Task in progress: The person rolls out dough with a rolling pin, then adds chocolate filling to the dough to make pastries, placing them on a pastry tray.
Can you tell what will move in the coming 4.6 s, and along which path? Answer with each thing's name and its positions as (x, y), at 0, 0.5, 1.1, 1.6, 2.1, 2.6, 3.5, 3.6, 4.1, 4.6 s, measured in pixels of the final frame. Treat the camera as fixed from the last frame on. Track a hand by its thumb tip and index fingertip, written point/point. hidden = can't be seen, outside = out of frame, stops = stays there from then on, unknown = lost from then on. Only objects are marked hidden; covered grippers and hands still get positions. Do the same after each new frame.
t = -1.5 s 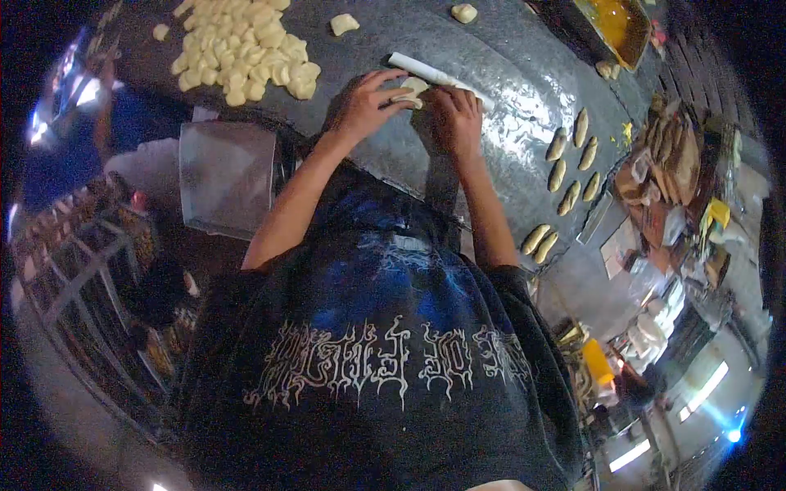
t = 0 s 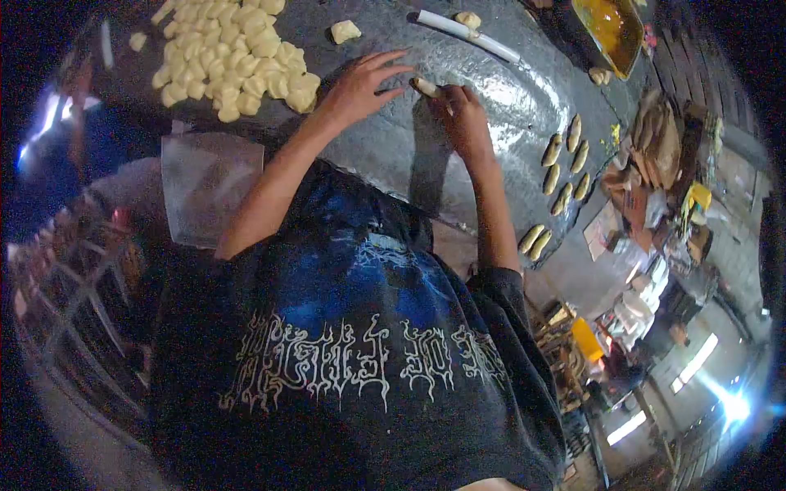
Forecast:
oblong filled pastry: (427, 88) (393, 157) (289, 249) (240, 245) (249, 235) stops
oblong filled pastry: (553, 150) (553, 150) (553, 150) (553, 150) (553, 150) (553, 150) (553, 150) (553, 150) (553, 150) (334, 185)
left hand: (401, 88)/(408, 70) (383, 183)/(380, 175) (338, 256)/(323, 257) (340, 263)/(316, 268) (338, 269)/(316, 272) (335, 269)/(316, 269) (343, 258)/(316, 262) (345, 254)/(322, 259) (353, 252)/(329, 250) (342, 253)/(319, 255)
right hand: (436, 102)/(442, 90) (397, 159)/(394, 162) (289, 253)/(292, 241) (240, 248)/(244, 239) (255, 239)/(255, 232) (257, 234)/(256, 228) (324, 188)/(320, 176) (403, 158)/(402, 145) (561, 159)/(574, 155) (331, 191)/(337, 182)

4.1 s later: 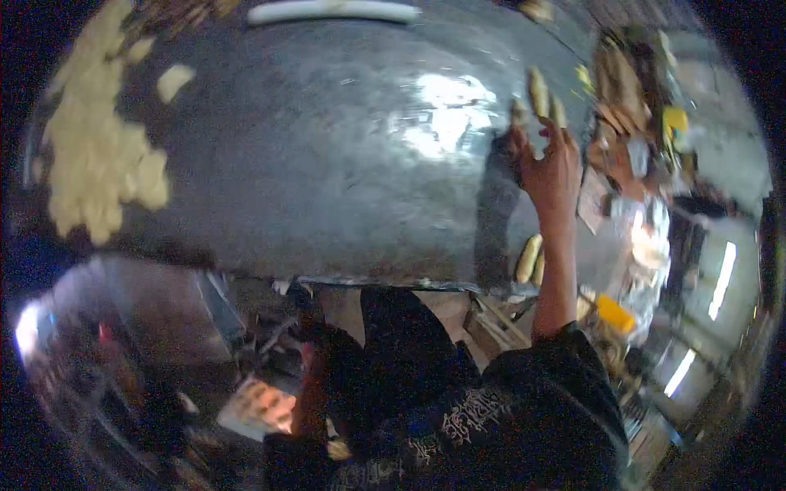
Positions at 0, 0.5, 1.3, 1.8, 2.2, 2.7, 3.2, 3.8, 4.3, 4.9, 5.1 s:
oblong filled pastry: (518, 120) (225, 288) (208, 325) stops
oblong filled pastry: (538, 93) (538, 93) (538, 93) (538, 93) (534, 88) (209, 317) (193, 322) (202, 311) stops
left hand: (325, 332)/(300, 336) (315, 335)/(293, 343) (304, 345)/(286, 356) (315, 343)/(294, 348) (318, 327)/(294, 329) (312, 337)/(292, 345) (213, 351)/(208, 351) (220, 355)/(215, 354) (317, 344)/(298, 341) (457, 312)/(451, 301) (549, 183)/(523, 166)
right hand: (531, 133)/(548, 119) (216, 304)/(227, 285) (203, 337)/(193, 324) (333, 188)/(319, 163) (530, 92)/(540, 89) (215, 332)/(210, 311) (195, 326)/(187, 318) (196, 325)/(188, 319) (468, 219)/(473, 202) (562, 138)/(579, 125) (553, 124)/(564, 118)

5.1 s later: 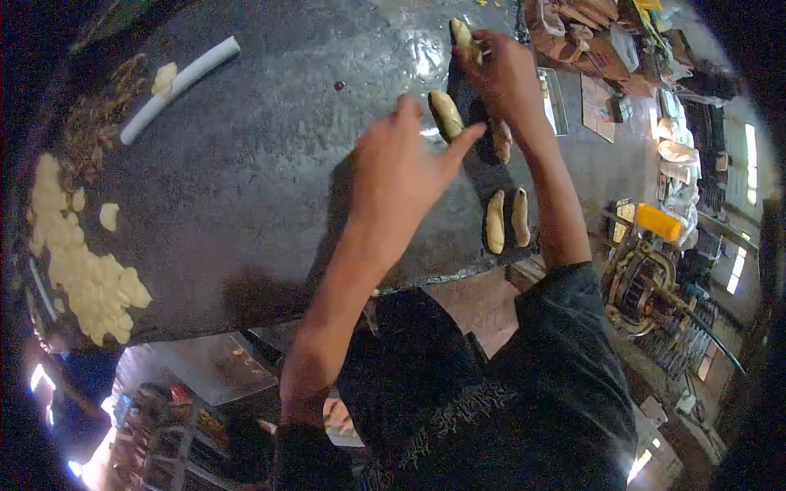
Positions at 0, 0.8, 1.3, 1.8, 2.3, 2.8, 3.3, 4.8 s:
oblong filled pastry: (447, 117) (215, 383) (222, 344) (229, 339) stops
oblong filled pastry: (465, 43) (221, 383) (208, 341) (217, 326) stops
left hand: (463, 130)/(421, 124) (207, 390)/(207, 384) (220, 345)/(223, 349) (224, 340)/(230, 344) (251, 369)/(255, 371) (329, 327)/(324, 330) (335, 346)/(331, 353) (336, 357)/(332, 363)
right hand: (459, 49)/(475, 35) (226, 396)/(210, 373) (211, 347)/(204, 340) (221, 331)/(216, 328) (233, 375)/(217, 370) (542, 110)/(555, 96) (488, 106)/(481, 73) (224, 388)/(205, 390)

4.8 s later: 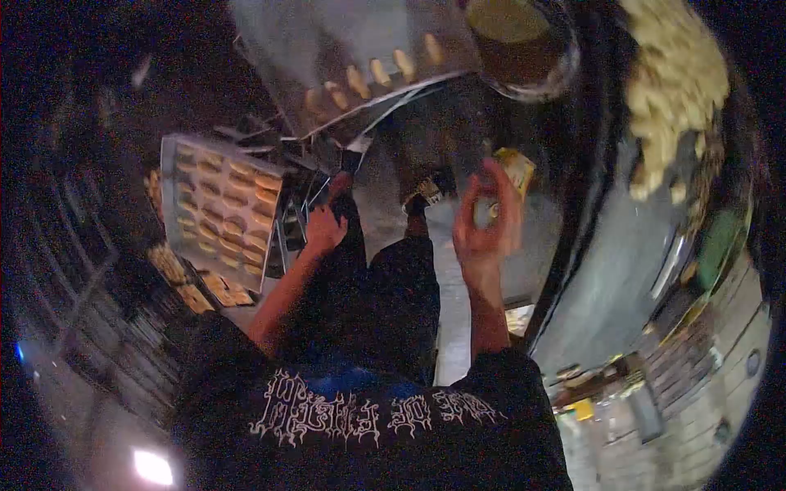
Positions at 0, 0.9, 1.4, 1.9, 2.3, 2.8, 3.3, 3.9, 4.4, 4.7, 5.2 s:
oblong filled pastry: hidden (539, 379) (541, 334) (533, 223) (303, 69) stops
oblong filled pastry: (534, 384) (534, 384) hidden hidden hidden hidden hidden (537, 387) (546, 309) (347, 84) (341, 74)
left hand: (343, 218)/(326, 207) (410, 234)/(401, 217) (403, 211)/(395, 193) (359, 209)/(334, 183) (348, 216)/(320, 189) (342, 223)/(315, 196) (365, 231)/(343, 204) (367, 220)/(358, 189) (366, 232)/(348, 198) (351, 231)/(329, 198) (348, 223)/(322, 194)
right hand: (474, 183)/(497, 161) (547, 383)/(549, 394) (533, 371)/(539, 375) (510, 234)/(530, 227) (288, 75)/(303, 65) (315, 81)/(325, 70) (571, 293)/(581, 283) (544, 387)/(548, 394) (549, 326)/(547, 311) (335, 85)/(350, 81) (328, 83)/(339, 63)

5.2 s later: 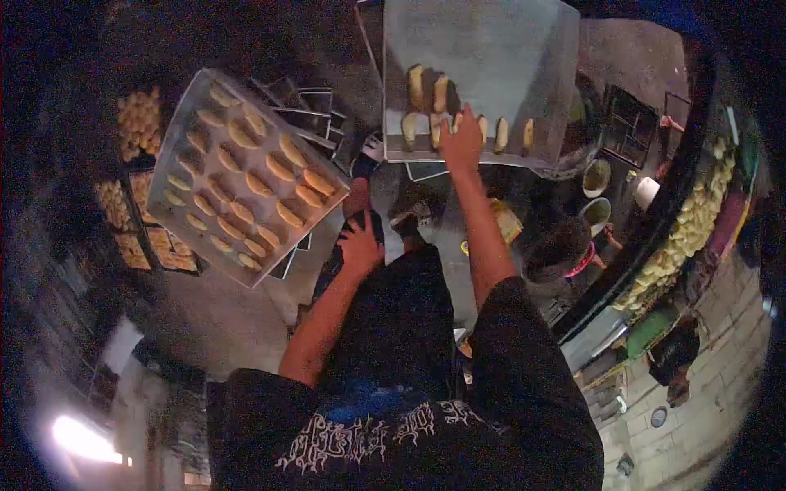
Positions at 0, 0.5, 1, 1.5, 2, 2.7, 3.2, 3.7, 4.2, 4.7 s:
oblong filled pastry: (409, 130) (409, 130) (409, 130) (409, 130) (409, 130) (409, 130) (414, 141) (424, 147) (442, 161) (442, 161)
oblong filled pastry: (436, 131) (436, 131) (436, 131) (436, 131) (436, 131) (436, 131) (452, 150) (457, 154) (467, 168) (467, 168)
oblong filled pastry: (416, 87) (416, 87) (416, 87) (416, 87) (427, 101) (427, 111) (456, 134) stops
oblong filled pastry: (441, 93) (441, 93) (441, 93) (441, 93) (441, 93) (441, 93) (441, 93) (441, 93) (451, 117) (453, 115)
oblong filled pastry: hidden hidden (524, 396) (520, 337) (497, 213) (474, 117) (472, 117) (472, 117) (480, 120) (464, 106)
left hand: (382, 248)/(363, 210) (379, 254)/(365, 219) (387, 251)/(387, 229) (428, 239)/(420, 229) (449, 123)/(429, 106) (434, 126)/(417, 121) (423, 153)/(405, 143) (429, 157)/(409, 149) (456, 121)/(434, 108) (460, 118)/(435, 109)
right hand: (444, 118)/(461, 104) (558, 309)/(566, 302) (539, 398)/(540, 402) (519, 394)/(517, 389) (521, 220)/(509, 218) (481, 134)/(492, 127) (447, 159)/(455, 152) (448, 161)/(453, 159) (487, 136)/(496, 134) (452, 117)/(464, 103)

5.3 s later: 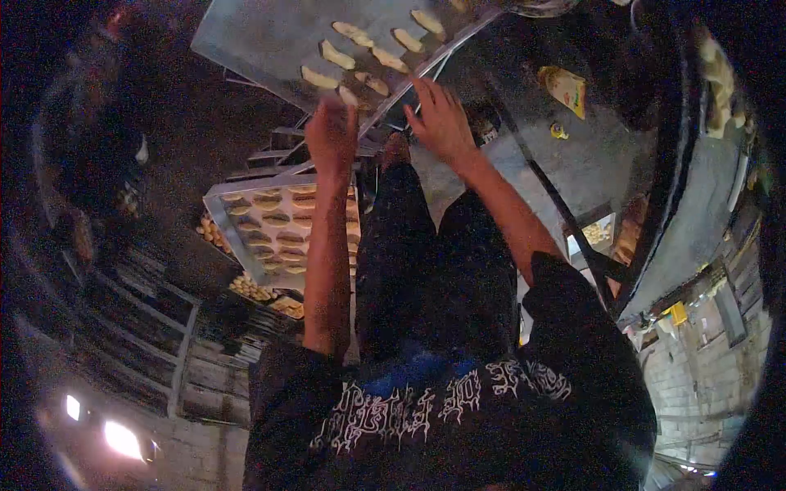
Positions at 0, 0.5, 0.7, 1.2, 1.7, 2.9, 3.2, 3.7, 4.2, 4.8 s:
small pale dough piece: hidden hidden hidden hidden hidden hidden (737, 262) (681, 359) (698, 347) hidden
left hand: (353, 105)/(340, 107) (377, 231)/(364, 226) (397, 220)/(383, 215) (527, 119)/(526, 113) unknown
right hand: (407, 107)/(413, 75) (602, 250)/(618, 237) (663, 289)/(675, 281) (663, 320)/(666, 315) unknown

